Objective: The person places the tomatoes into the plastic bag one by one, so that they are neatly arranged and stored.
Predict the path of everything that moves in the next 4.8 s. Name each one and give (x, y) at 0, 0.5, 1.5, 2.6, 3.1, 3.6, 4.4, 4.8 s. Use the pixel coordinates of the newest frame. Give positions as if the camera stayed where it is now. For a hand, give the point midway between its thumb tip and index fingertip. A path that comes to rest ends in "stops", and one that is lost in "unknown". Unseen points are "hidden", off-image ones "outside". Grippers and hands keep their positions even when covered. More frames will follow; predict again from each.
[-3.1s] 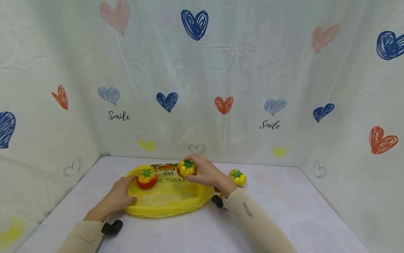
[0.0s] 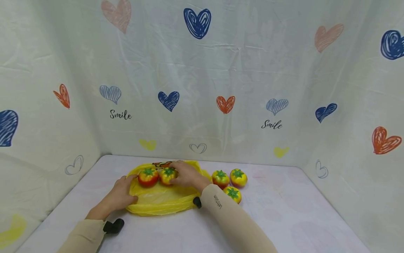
right hand: (166, 175) (166, 175) (167, 175) (184, 182) (200, 182) (210, 186) (226, 190) (227, 193)

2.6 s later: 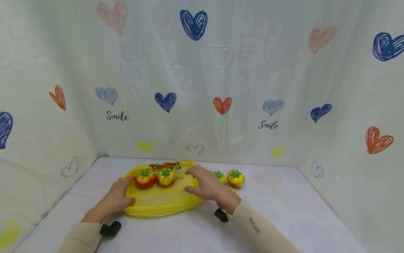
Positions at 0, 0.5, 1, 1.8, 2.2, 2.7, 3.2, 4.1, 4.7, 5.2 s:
yellow-red toy tomato: (233, 192) (233, 192) (233, 192) (233, 192) (233, 192) (229, 206) stops
right hand: (182, 183) (198, 183) (208, 186) (223, 190) (225, 194) (225, 195) (224, 196) (224, 200) stops

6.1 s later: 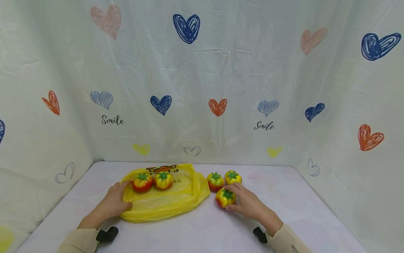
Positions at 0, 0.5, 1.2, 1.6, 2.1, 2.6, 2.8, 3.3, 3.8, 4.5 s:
yellow-red toy tomato: (225, 198) (225, 198) (226, 198) (225, 197) (225, 197) (224, 196) (224, 195) (222, 195) (216, 193) (210, 188)
right hand: (223, 201) (224, 201) (223, 201) (223, 201) (222, 200) (222, 199) (222, 198) (220, 197) (215, 196) (207, 191)

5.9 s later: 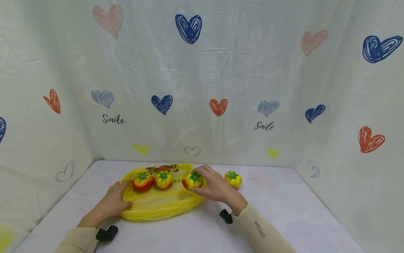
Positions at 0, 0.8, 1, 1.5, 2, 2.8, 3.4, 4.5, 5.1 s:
yellow-red toy tomato: (193, 181) (184, 176) (184, 175) (184, 175) (184, 175) (182, 176) (184, 177) stops
right hand: (190, 183) (181, 178) stops

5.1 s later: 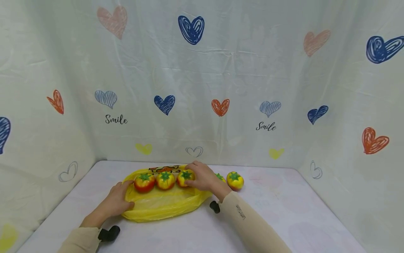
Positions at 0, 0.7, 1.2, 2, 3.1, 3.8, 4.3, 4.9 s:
right hand: (182, 177) (190, 176) (197, 178) (207, 180) (224, 175) (228, 176) stops

